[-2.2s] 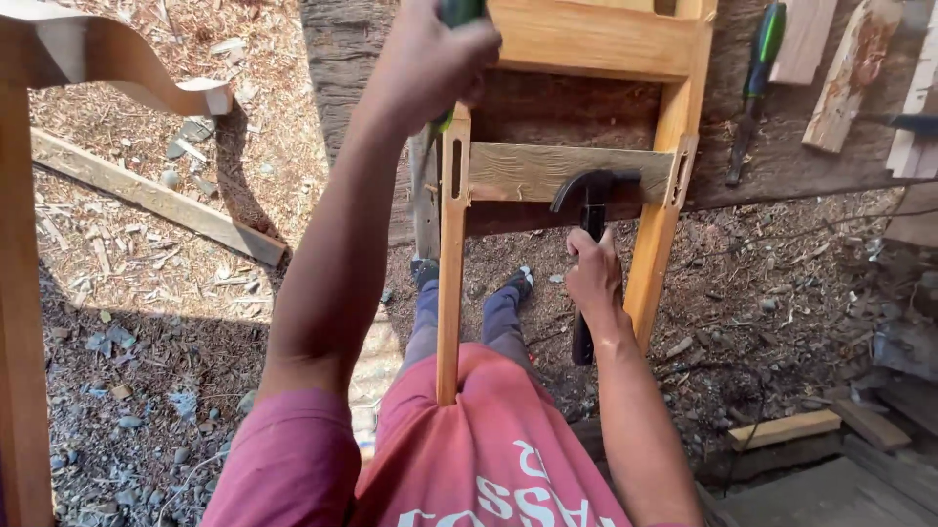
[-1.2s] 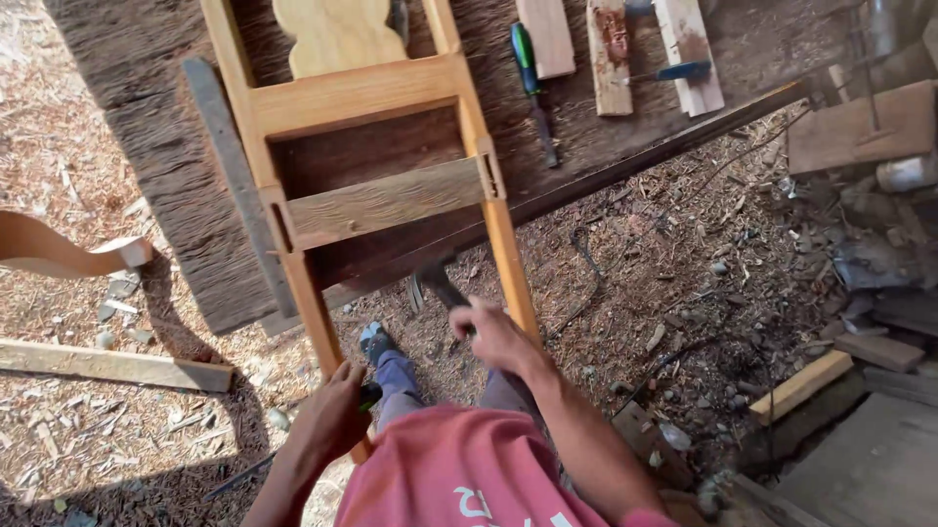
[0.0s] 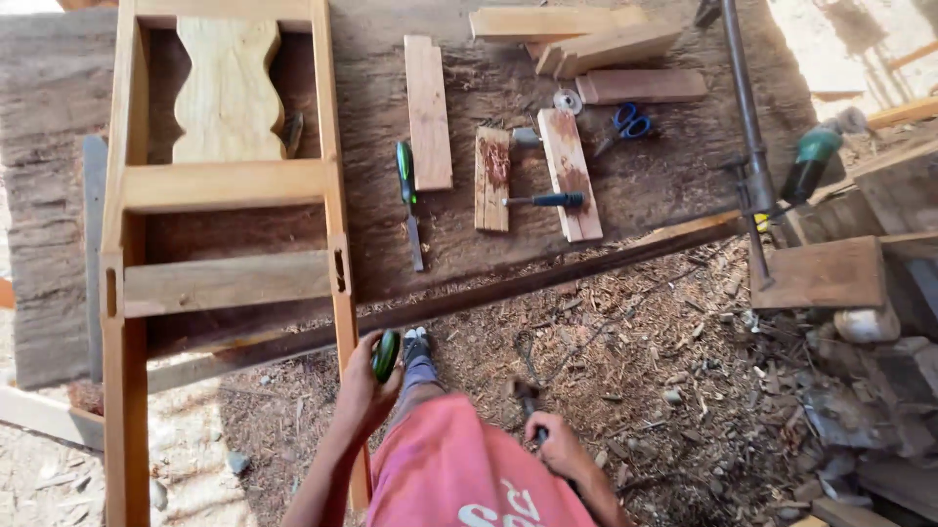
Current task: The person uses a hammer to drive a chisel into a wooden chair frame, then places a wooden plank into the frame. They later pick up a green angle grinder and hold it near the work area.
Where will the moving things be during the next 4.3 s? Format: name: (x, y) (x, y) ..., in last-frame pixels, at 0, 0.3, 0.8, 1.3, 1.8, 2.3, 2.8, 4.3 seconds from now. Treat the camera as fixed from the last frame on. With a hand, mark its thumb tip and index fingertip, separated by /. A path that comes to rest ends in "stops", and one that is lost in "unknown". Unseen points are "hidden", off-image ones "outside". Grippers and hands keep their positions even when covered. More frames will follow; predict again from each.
dark green-handled chisel: (385, 356) (388, 226) (374, 161) (373, 185) stops
black claw hammer: (536, 427) (600, 345) (646, 234) (647, 200) stops
pinkish wooden plank with tenons: (428, 113) (428, 113) (428, 113) (430, 100) (472, 89) (455, 202) (414, 370) (101, 333)
left hand: (397, 364)/(383, 329) (393, 247)/(377, 214) (380, 181)/(355, 158) (450, 153)/(402, 129) (450, 120)/(473, 117) (433, 266)/(453, 237) (331, 432)/(372, 394) (120, 317)/(118, 314)
right hand: (548, 442)/(530, 434) (597, 357)/(591, 347) (641, 247)/(634, 242) (642, 203)/(633, 201) (637, 144)/(618, 132) (544, 177)/(508, 150) (484, 231)/(462, 239) (181, 402)/(207, 405)

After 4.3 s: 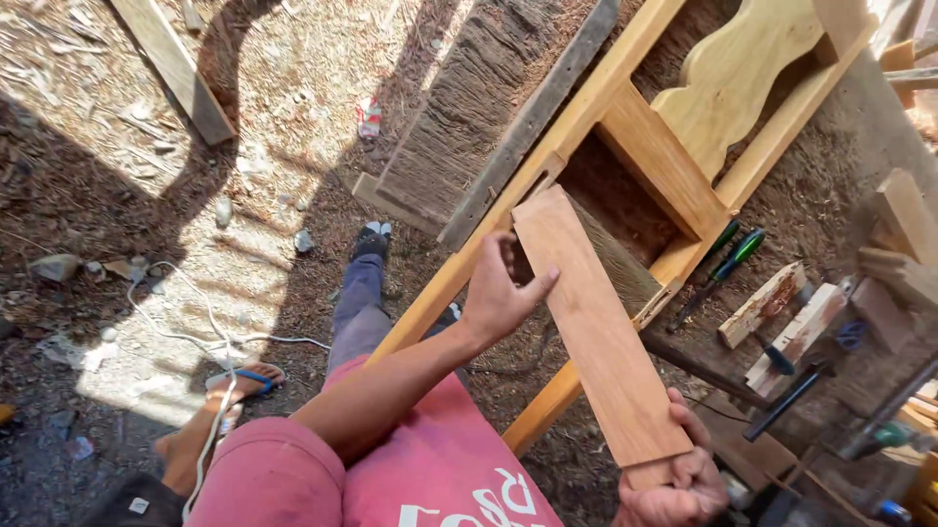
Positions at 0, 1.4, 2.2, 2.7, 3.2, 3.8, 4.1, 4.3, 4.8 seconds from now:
pinkish wooden plank with tenons: (604, 334) (660, 264) (697, 248) (689, 252) (662, 233) (515, 127) (485, 221) (482, 223) (451, 178)
left hand: (557, 271)/(530, 241) (650, 191)/(613, 226) (650, 246)/(657, 210) (655, 290)/(714, 208) (630, 250)/(700, 188) (547, 110)/(517, 81) (440, 152)/(435, 147) (416, 190)/(400, 184) (381, 217)/(417, 216)
right hand: (653, 468)/(675, 491) (847, 362)/(848, 361) (816, 246)/(800, 238) (826, 460)/(799, 306) (545, 406)/(567, 364) (534, 394)/(545, 362) stops

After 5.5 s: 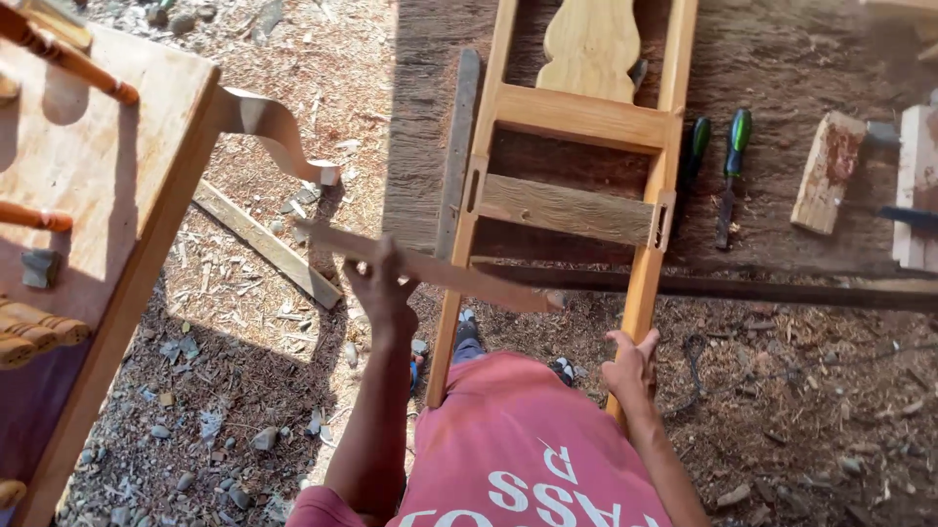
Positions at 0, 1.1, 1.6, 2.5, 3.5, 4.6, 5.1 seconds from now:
pinkish wooden plank with tenons: (432, 271) (474, 286) (471, 288) (548, 296) (591, 205) (602, 211) (612, 218)
left hand: (391, 233)/(365, 245) (508, 270)/(445, 246) (503, 270)/(423, 236) (585, 282)/(534, 231) (602, 232)/(646, 198) (656, 259)/(646, 194) (664, 264)/(652, 198)
right hand: (615, 365)/(608, 339) (613, 365)/(604, 338) (618, 372)/(604, 339) (625, 428)/(597, 405) (669, 470)/(649, 441) (680, 502)/(664, 477) (725, 520)/(704, 492)

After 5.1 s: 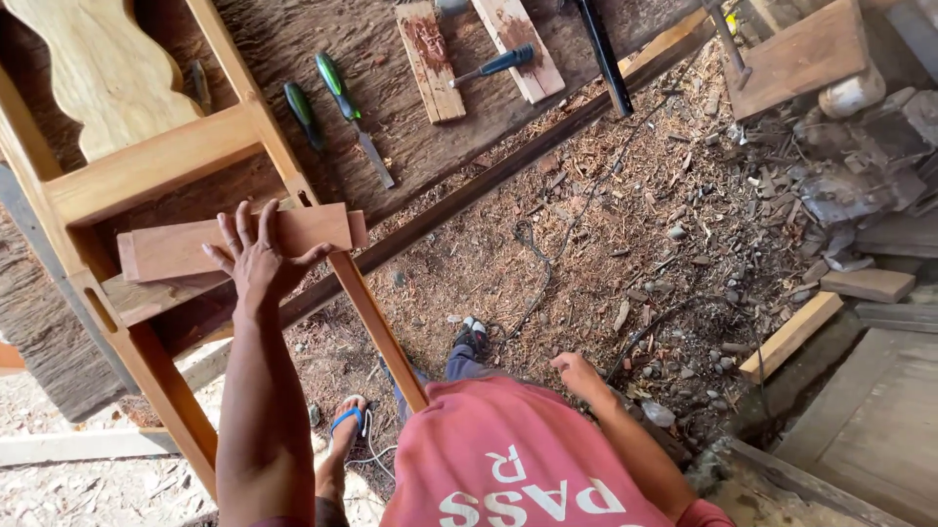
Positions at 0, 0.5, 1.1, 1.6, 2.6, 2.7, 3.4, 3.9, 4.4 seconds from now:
left hand: (329, 246)/(274, 195) (331, 249)/(274, 199) (330, 249)/(273, 198) (330, 250)/(271, 200) (332, 251)/(272, 202) (331, 251)/(272, 202) (332, 250)/(273, 201) (323, 238)/(277, 206) (316, 221)/(267, 208)
right hand: (567, 377)/(548, 365) (585, 372)/(568, 360) (581, 334)/(566, 324) (565, 222)/(549, 207) (558, 179)/(540, 163) (557, 170)/(541, 155) (558, 152)/(536, 139) (551, 186)/(521, 175) (528, 243)/(507, 246)

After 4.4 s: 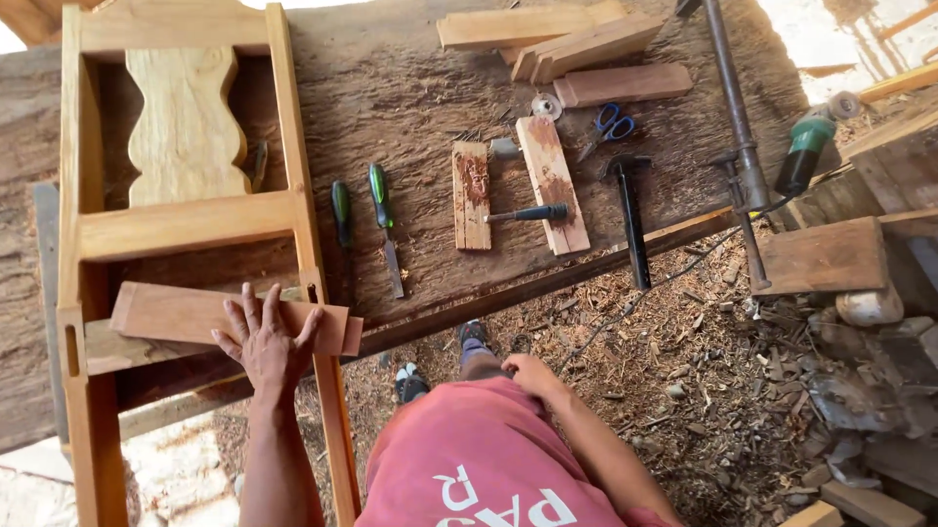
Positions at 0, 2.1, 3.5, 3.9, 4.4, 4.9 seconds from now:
pinkish wooden plank with tenons: (234, 319) (158, 289) (133, 317) stops
tan wooden plank with tenons: (623, 85) (608, 125) (319, 341) (291, 339) (291, 298) (247, 311)
left hand: (319, 313)/(277, 287) (239, 325)/(167, 340) (396, 348)/(361, 279) (363, 340)/(331, 285) (357, 331)/(315, 258) (330, 322)/(300, 267)
right hand: (521, 379)/(499, 374) (643, 144)/(637, 151) (382, 311)/(366, 317) (347, 300)/(333, 303) (320, 287)/(337, 282) (271, 309)/(283, 300)

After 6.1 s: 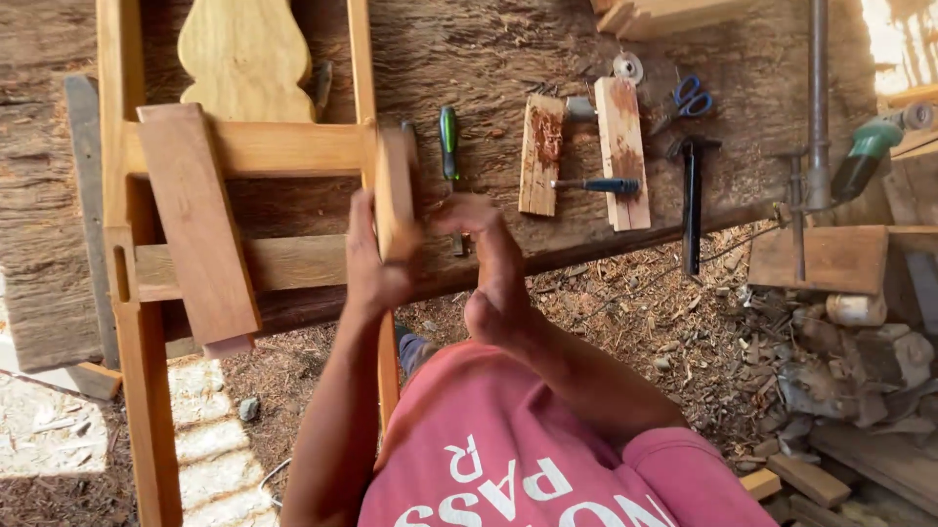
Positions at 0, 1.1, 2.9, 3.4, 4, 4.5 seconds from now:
tan wooden plank with tenons: (394, 198) (442, 257) (493, 199) (494, 189) (513, 245) (513, 245)
green angle grinder: (872, 146) (872, 146) hidden outside (891, 283) (881, 332)
left hand: (417, 246)/(384, 196) (478, 249)/(432, 209) (502, 193)/(482, 183) (545, 300)/(538, 281) (635, 350)/(630, 343) (762, 386)/(773, 352)
right hand: (473, 310)/(436, 229) (689, 257)/(676, 238) unknown

